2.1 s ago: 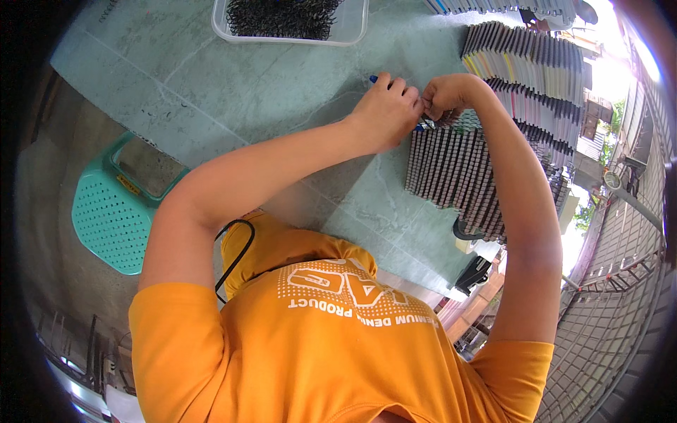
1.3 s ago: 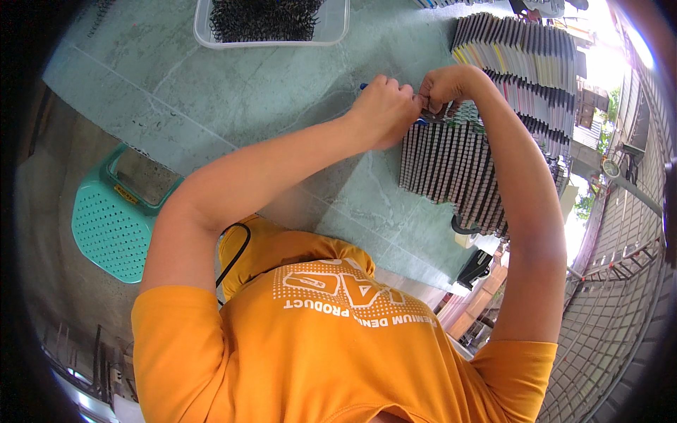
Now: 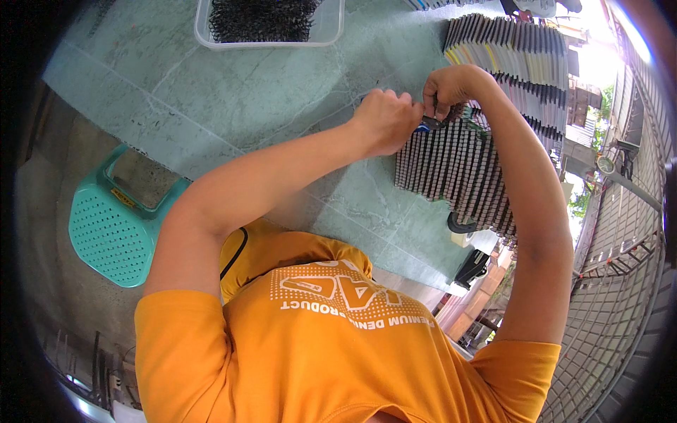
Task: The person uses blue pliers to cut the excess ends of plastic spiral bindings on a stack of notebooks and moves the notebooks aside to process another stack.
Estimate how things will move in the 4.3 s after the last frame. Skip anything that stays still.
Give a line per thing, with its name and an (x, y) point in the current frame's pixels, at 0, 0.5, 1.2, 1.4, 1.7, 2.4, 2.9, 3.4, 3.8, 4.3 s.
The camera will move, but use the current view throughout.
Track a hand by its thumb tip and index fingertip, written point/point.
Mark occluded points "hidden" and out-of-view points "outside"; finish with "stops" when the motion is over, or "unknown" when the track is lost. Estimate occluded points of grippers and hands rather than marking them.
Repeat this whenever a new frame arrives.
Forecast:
blue-handled pliers: (423, 126) (432, 123) (437, 119) (436, 121) (443, 121) (445, 130) (438, 131) (398, 138) (402, 124) (445, 127)
bunch of black spiral offcuts: (453, 110) (455, 109) (459, 107) (461, 109) (462, 108) (452, 106) (455, 107) outside hidden hidden
left hand: (396, 126)/(405, 114) (403, 122)/(413, 109) (412, 122)/(417, 109) (413, 121)/(419, 108) (416, 120)/(428, 104) (417, 136)/(431, 111) (417, 140)/(421, 123) (395, 154)/(384, 140) (396, 137)/(392, 113) (424, 135)/(436, 109)
right hand: (442, 121)/(434, 117) (443, 117)/(435, 114) (449, 116)/(436, 113) (450, 117)/(439, 116) (449, 116)/(439, 114) (454, 125)/(443, 119) (462, 127)/(450, 120) (417, 20)/(393, 4) (401, 22)/(395, 14) (472, 122)/(467, 122)

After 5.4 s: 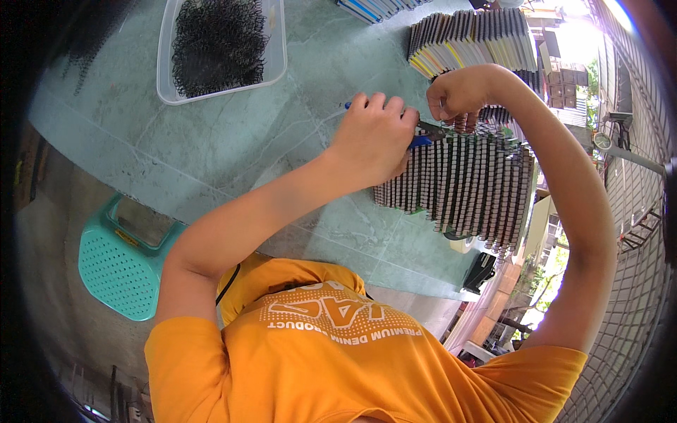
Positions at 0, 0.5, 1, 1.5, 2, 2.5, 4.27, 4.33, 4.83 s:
blue-handled pliers: (421, 135) (426, 136) (433, 138) (438, 144) (441, 141) (445, 147) (454, 138) stops
bunch of black spiral offcuts: hidden (449, 110) (451, 105) (458, 100) (463, 106) (465, 108) hidden hidden hidden
left hand: (395, 149)/(403, 122) (399, 150)/(405, 127) (405, 145)/(415, 124) (406, 151)/(419, 125) (410, 150)/(424, 123) (411, 158)/(423, 136) (424, 145)/(440, 120) (424, 143)/(440, 119) (428, 136)/(437, 117)
right hand: (447, 119)/(437, 121) (454, 130)/(442, 125) (457, 131)/(450, 129) (460, 129)/(456, 123) (466, 136)/(461, 127) (470, 137)/(465, 127) (470, 126)/(465, 133) stops

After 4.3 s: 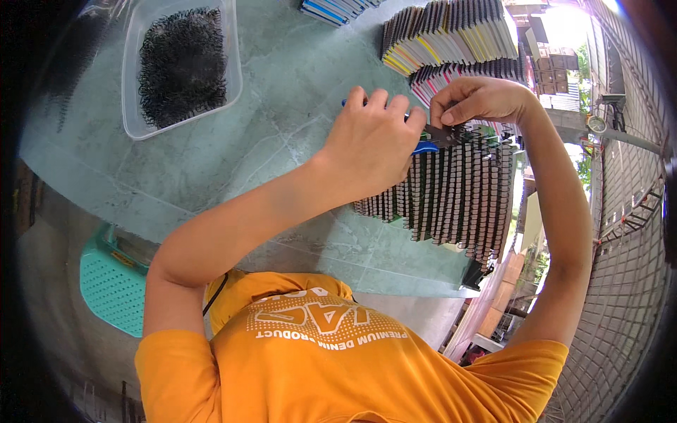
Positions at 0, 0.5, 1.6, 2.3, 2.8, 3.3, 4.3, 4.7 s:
blue-handled pliers: (428, 141) (430, 139) (432, 144) (440, 152) (451, 153) (429, 154) (463, 166) (399, 160)
left hand: (396, 148)/(410, 122) (399, 141)/(407, 121) (400, 154)/(408, 131) (409, 162)/(420, 134) (417, 156)/(424, 141) (398, 160)/(412, 128) (429, 166)/(441, 143) (389, 176)/(383, 156)
right hand: (443, 125)/(438, 133) (446, 121)/(438, 131) (452, 132)/(440, 135) (453, 123)/(452, 141) (461, 138)/(455, 144) (461, 151)/(454, 146) (462, 140)/(458, 147) (464, 149)/(457, 142)

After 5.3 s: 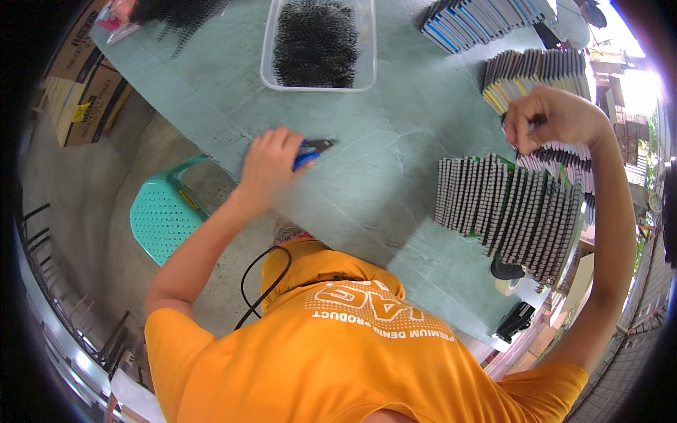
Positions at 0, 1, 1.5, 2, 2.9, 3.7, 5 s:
blue-handled pliers: (308, 152) (424, 162) (535, 168) (541, 165) (413, 175) (418, 182) (415, 190)
bunch of black spiral offcuts: (537, 121) (550, 161) hidden hidden (435, 32) hidden hidden
left hand: (302, 162)/(299, 142) (414, 173)/(421, 149) (522, 175)/(531, 148) (525, 170)/(539, 145) (417, 185)/(409, 187) (419, 162)/(418, 180) (430, 168)/(422, 184)
right hand: (529, 150)/(521, 148) (549, 178)/(546, 163) (576, 154)/(569, 164) (566, 154)/(562, 172) (409, 21)/(424, 35) unknown

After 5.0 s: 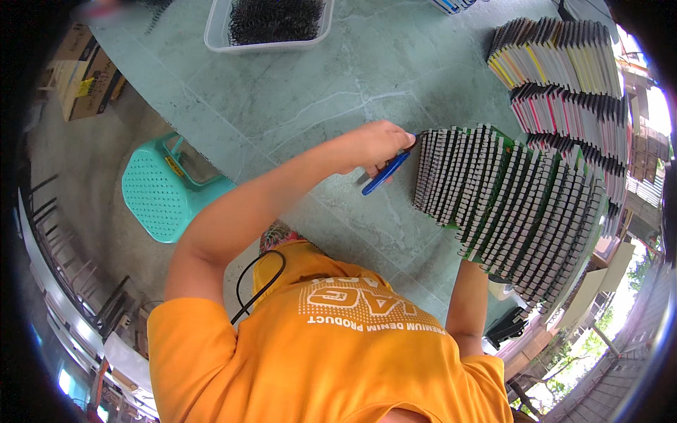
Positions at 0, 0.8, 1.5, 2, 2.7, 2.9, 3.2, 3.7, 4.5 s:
blue-handled pliers: (391, 166) (405, 168) (372, 181) (384, 186) (411, 163) (433, 140) (417, 174) (420, 175) (450, 141)
left hand: (410, 141)/(401, 160) (425, 145)/(415, 160) (428, 148)/(415, 158) (429, 148)/(419, 158) (435, 138)/(423, 156) (432, 145)/(411, 142) (441, 147)/(426, 169) (443, 144)/(433, 170) (448, 144)/(429, 150)

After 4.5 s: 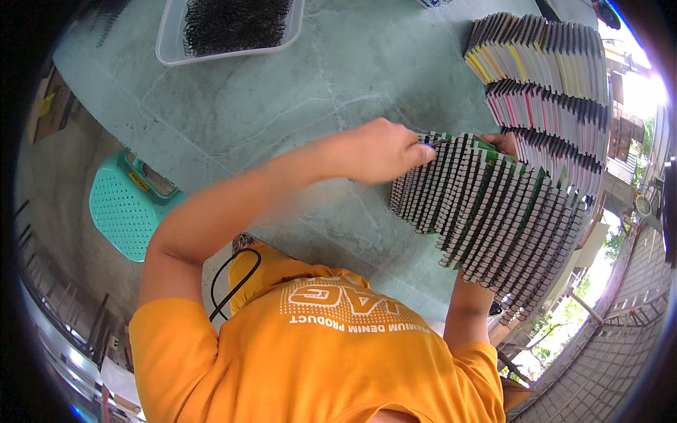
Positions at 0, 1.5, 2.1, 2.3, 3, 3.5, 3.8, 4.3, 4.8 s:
blue-handled pliers: (427, 147) (416, 163) (414, 185) (419, 187) (417, 184) (407, 188) (422, 186) (430, 196) (439, 183)
left hand: (427, 152)/(405, 155) (443, 133)/(434, 173) (443, 156)/(429, 193) (440, 152)/(436, 195) (433, 151)/(435, 195) (440, 165)/(422, 175) (447, 160)/(436, 179) (453, 170)/(436, 194) (467, 149)/(451, 186)
right hand: (508, 138)/(480, 138) (501, 141)/(478, 134) (488, 143)/(467, 142) (504, 145)/(479, 136) (611, 235)/(573, 181) (577, 264)/(582, 197) (576, 265)/(582, 197) (575, 262)/(581, 196) (597, 217)/(560, 169)

